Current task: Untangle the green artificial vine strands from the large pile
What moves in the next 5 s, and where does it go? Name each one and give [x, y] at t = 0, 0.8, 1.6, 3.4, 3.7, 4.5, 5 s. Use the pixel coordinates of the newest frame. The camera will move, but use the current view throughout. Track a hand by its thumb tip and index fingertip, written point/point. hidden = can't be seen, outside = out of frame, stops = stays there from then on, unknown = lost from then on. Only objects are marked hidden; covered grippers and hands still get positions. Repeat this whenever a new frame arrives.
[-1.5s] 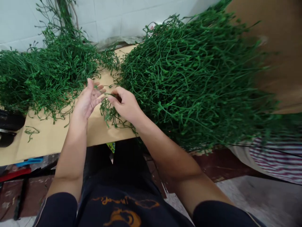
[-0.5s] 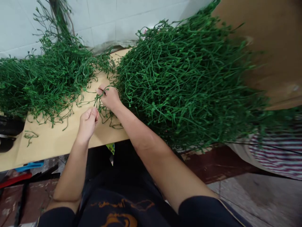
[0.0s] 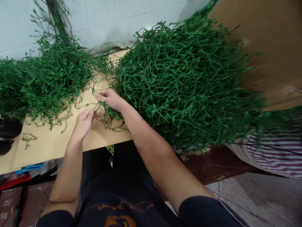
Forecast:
green artificial vine strand: [100, 105] hidden [108, 102] [107, 81] [108, 84] [109, 82] [109, 85]
left hand: [95, 109]/[98, 119] [124, 97]/[123, 88] [105, 114]/[103, 124] [92, 90]/[97, 91] [107, 103]/[108, 107] [104, 106]/[102, 103] [110, 103]/[108, 111]
right hand: [91, 95]/[99, 101] [100, 89]/[101, 96] [108, 84]/[109, 88] [102, 55]/[105, 67] [105, 66]/[107, 71] unknown

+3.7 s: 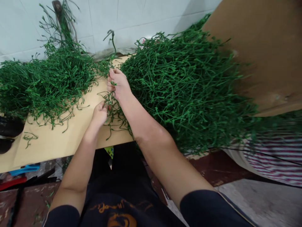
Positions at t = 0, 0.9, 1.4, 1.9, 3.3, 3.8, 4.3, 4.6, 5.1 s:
green artificial vine strand: [111, 87] [112, 85] [112, 88] [101, 87] hidden [102, 84] [109, 72] [94, 90] [46, 127]
left hand: [109, 105]/[111, 109] [106, 108]/[105, 105] [113, 104]/[110, 113] [96, 107]/[93, 93] [114, 99]/[115, 112] [101, 89]/[101, 88] [108, 110]/[109, 116] [96, 104]/[93, 99] [63, 121]/[68, 127]

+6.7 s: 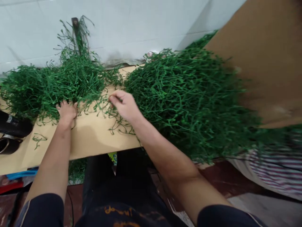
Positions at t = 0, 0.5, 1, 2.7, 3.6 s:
bunch of green vine sprigs: [83, 106] [89, 119] [18, 50] hidden hidden
green artificial vine strand: hidden hidden hidden [137, 61] [159, 100]
left hand: [76, 104]/[72, 102] [83, 107]/[85, 110] [22, 46]/[10, 36] [67, 71]/[65, 77] [85, 92]/[77, 85]
right hand: [108, 99]/[108, 103] [93, 119]/[91, 123] [98, 116]/[100, 109] [130, 62]/[120, 71] [157, 90]/[144, 95]

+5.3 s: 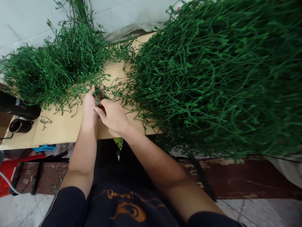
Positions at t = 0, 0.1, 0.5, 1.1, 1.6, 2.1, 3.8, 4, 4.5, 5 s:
green artificial vine strand: [99, 96] [100, 96] [104, 97] [105, 95] [108, 93] [104, 94] [97, 98] [106, 92] [109, 89] [106, 93]
left hand: [94, 86]/[97, 85] [94, 89]/[96, 84] [99, 97]/[102, 88] [99, 89]/[103, 84] [95, 84]/[102, 82] [95, 83]/[103, 78] unknown
right hand: [97, 107]/[100, 109] [102, 105]/[102, 108] [111, 98]/[109, 103] [107, 107]/[107, 112] [125, 91]/[121, 100] [97, 106]/[108, 108] [109, 114]/[115, 120] [120, 90]/[122, 97] [108, 96]/[108, 102] [110, 107]/[110, 112]

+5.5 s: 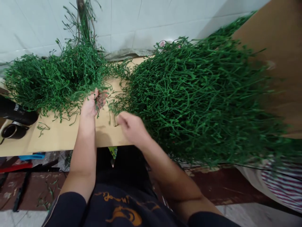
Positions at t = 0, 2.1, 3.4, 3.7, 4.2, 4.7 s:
green artificial vine strand: [100, 100] [103, 103] [100, 101] [106, 102] [109, 102] [102, 105]
left hand: [94, 89]/[96, 93] [103, 90]/[100, 98] [94, 85]/[93, 96] [106, 91]/[102, 98] [112, 93]/[107, 101] [97, 87]/[99, 97]
right hand: [117, 122]/[118, 131] [106, 108]/[110, 111] [119, 106]/[118, 110] [108, 105]/[114, 96] [104, 109]/[112, 98] [105, 124]/[111, 133]

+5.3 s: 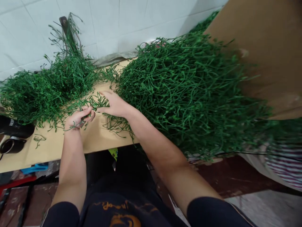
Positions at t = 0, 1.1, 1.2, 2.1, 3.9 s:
left hand: [92, 109]/[88, 119] [86, 98]/[87, 101] [87, 99]/[88, 102] [93, 98]/[96, 101] [90, 100]/[90, 105]
right hand: [98, 112]/[98, 93] [99, 110]/[99, 115] [99, 113]/[98, 117] [93, 112]/[97, 114] [113, 97]/[114, 103]

